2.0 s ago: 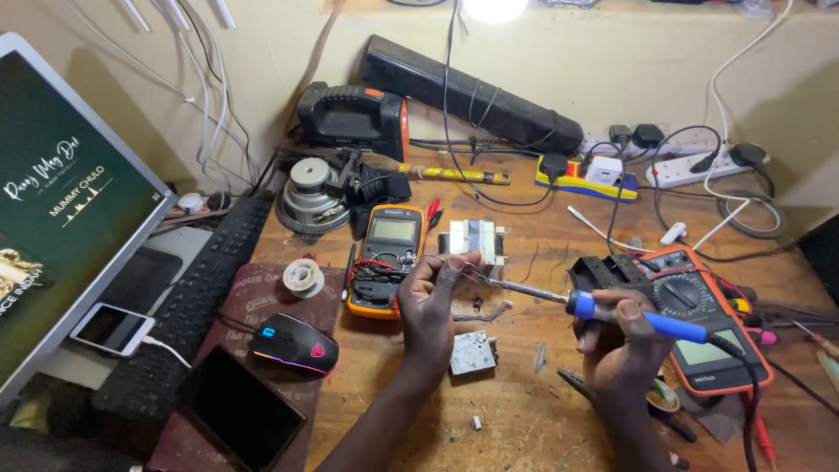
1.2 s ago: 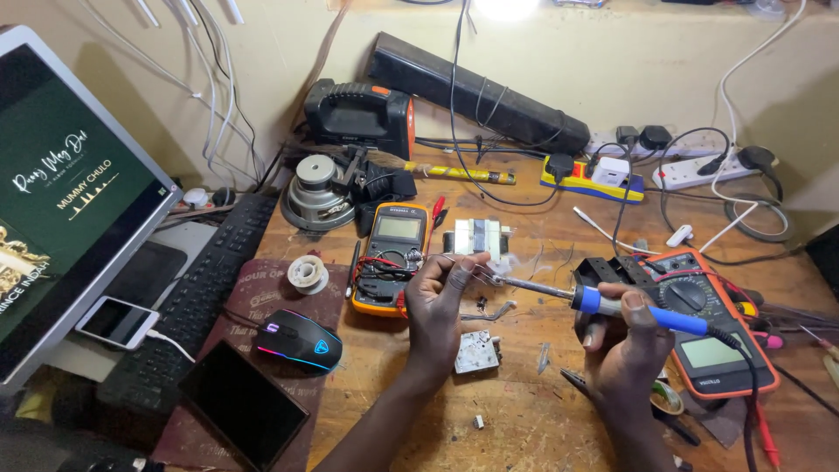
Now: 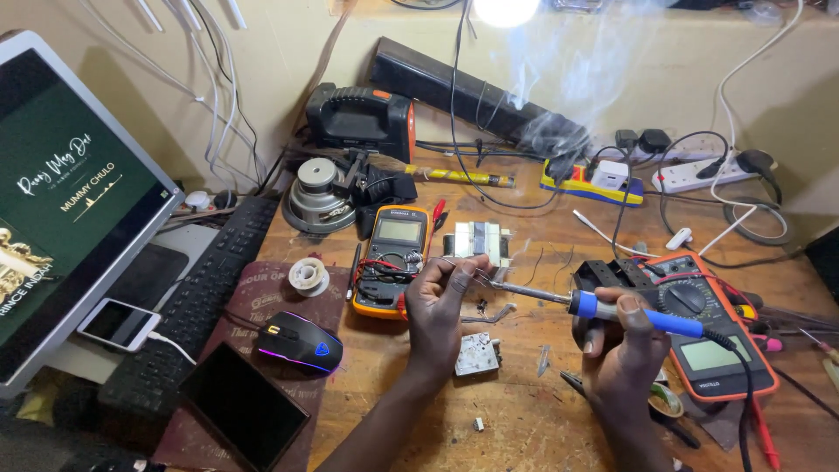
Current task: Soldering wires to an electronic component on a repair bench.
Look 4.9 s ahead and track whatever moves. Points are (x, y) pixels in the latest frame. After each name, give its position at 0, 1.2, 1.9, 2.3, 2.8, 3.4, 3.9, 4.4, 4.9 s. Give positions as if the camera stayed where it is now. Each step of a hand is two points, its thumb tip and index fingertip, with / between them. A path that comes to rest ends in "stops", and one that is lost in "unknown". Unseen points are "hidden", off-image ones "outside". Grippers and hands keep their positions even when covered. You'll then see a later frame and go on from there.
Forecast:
left hand: (475, 263)/(483, 258) (473, 267)/(483, 263) (477, 270)/(485, 272) (479, 272)/(487, 271) (480, 273)/(488, 273) (479, 271)/(489, 278) (476, 273)/(491, 277) (478, 274)/(490, 272) (480, 274)/(495, 270)

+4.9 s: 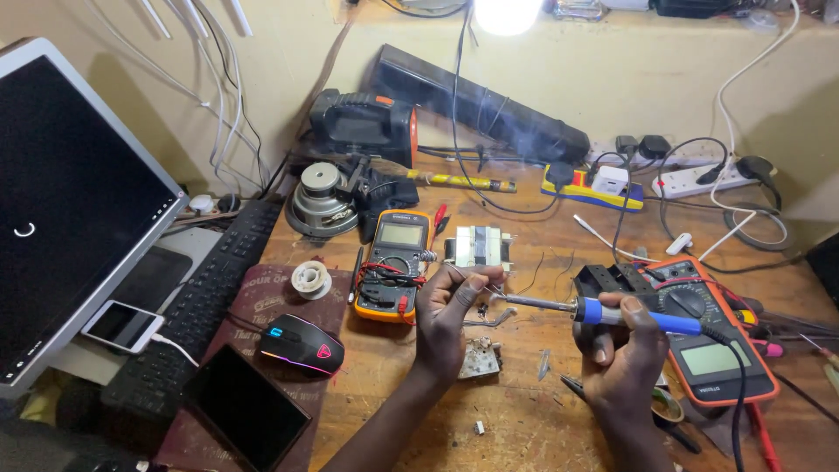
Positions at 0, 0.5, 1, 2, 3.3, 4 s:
blue-handled soldering iron: (606, 315) (606, 315) (606, 315) (606, 316) (603, 339) (576, 387)
right hand: (626, 303)/(601, 303) (627, 303)/(599, 303) (627, 305)/(600, 304) (624, 305)/(602, 305) (616, 340)/(600, 330) (577, 404)/(565, 391)

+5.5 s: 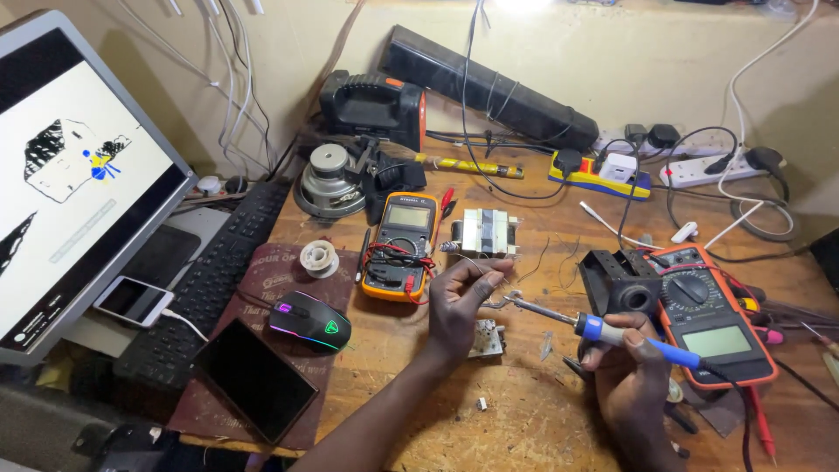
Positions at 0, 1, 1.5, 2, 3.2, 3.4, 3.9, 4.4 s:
left hand: (498, 275)/(508, 266) (495, 276)/(512, 271) (498, 278)/(511, 272) (500, 280)/(510, 279) stops

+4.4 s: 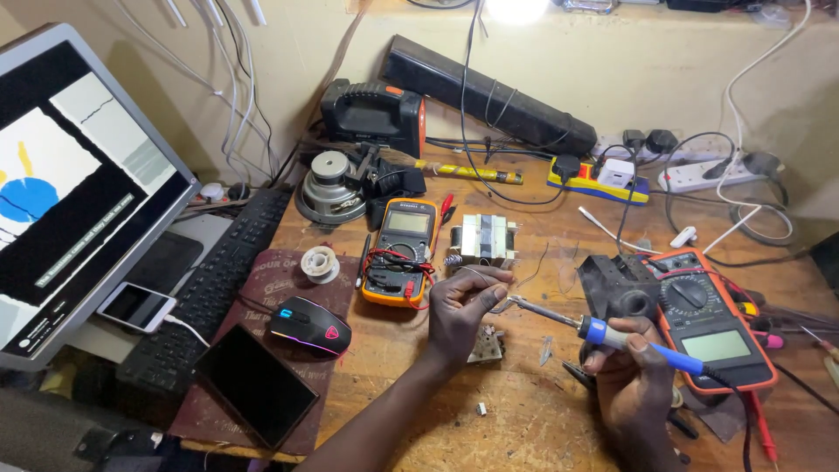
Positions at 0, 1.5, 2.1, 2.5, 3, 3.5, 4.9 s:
blue-handled soldering iron: (610, 336) (607, 337) (610, 338) (622, 344) (636, 305) (578, 275) (609, 281)
solder wire with coiled end: (472, 269) (474, 266) (475, 266) (476, 267) (483, 278) (489, 291) (487, 269)
left hand: (504, 287)/(509, 286) (501, 286)/(512, 282) (501, 287)/(511, 286) (499, 284)/(509, 276) (514, 297)/(521, 294) (523, 313)/(529, 308) (508, 286)/(518, 285)
right hand: (634, 341)/(614, 326) (632, 341)/(611, 327) (635, 342)/(613, 327) (649, 348)/(627, 333) (609, 329)/(643, 303) (541, 312)/(582, 276) (559, 310)/(609, 283)

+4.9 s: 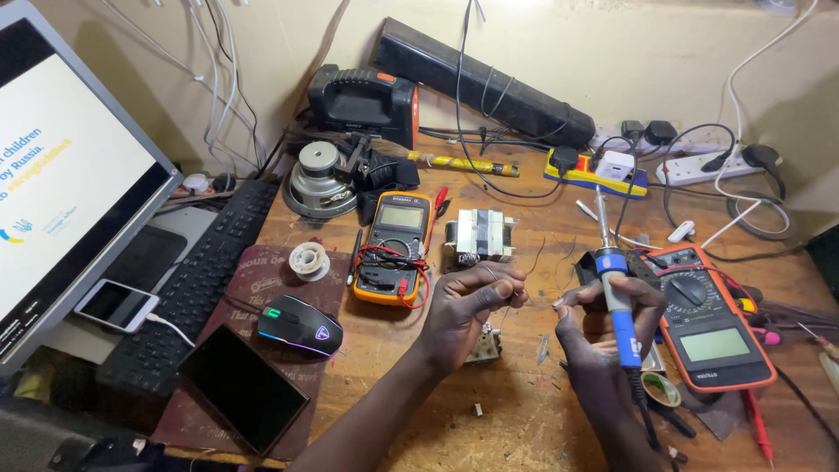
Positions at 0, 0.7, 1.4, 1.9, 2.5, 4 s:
blue-handled soldering iron: (615, 282) (664, 250) (632, 266) (599, 280) (569, 247) (540, 248)
solder wire with coiled end: (486, 269) (485, 265) (524, 276) (550, 302) (506, 294) (446, 322)
left hand: (508, 287)/(519, 286) (506, 278)/(514, 282) (521, 304)/(532, 322) (534, 335)/(547, 341) (526, 314)/(531, 309) (438, 347)/(424, 336)
right hand: (561, 311)/(615, 285) (618, 265)/(656, 250) (589, 285)/(626, 267) (555, 304)/(602, 280) (542, 271)/(564, 250) (514, 275)/(534, 252)

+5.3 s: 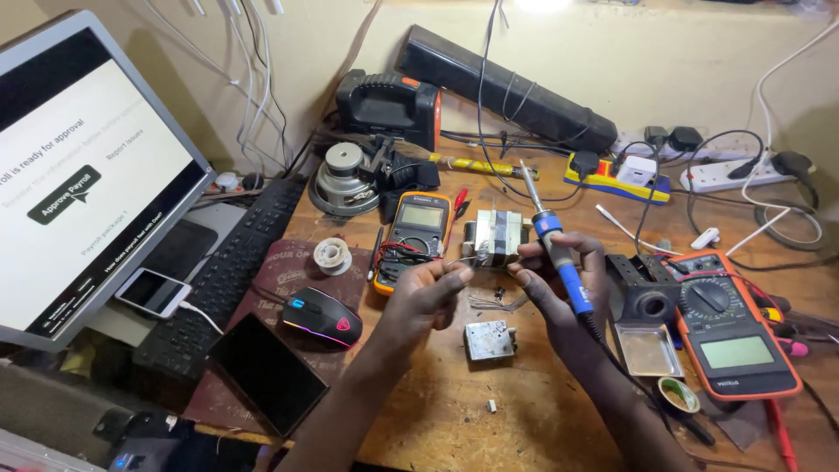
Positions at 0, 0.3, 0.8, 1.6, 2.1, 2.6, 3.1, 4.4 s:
blue-handled soldering iron: (554, 244) (551, 238) (560, 238) (564, 243) (549, 251) (546, 251) (559, 245) (575, 245)
solder wire with coiled end: (476, 261) (509, 239) (516, 256) (517, 264) (505, 265) (504, 260) (476, 248) (500, 250)
left hand: (468, 273)/(469, 276) (504, 254)/(508, 257) (519, 269)/(524, 275) (516, 282)/(518, 280) (499, 273)/(503, 275) (506, 279)/(509, 281) (484, 265)/(487, 273) (523, 276)/(525, 273)
right hand: (521, 272)/(553, 239) (516, 265)/(556, 231) (531, 257)/(571, 229) (532, 263)/(574, 234) (519, 269)/(558, 244) (517, 267)/(553, 244) (534, 258)/(565, 235) (537, 259)/(579, 241)

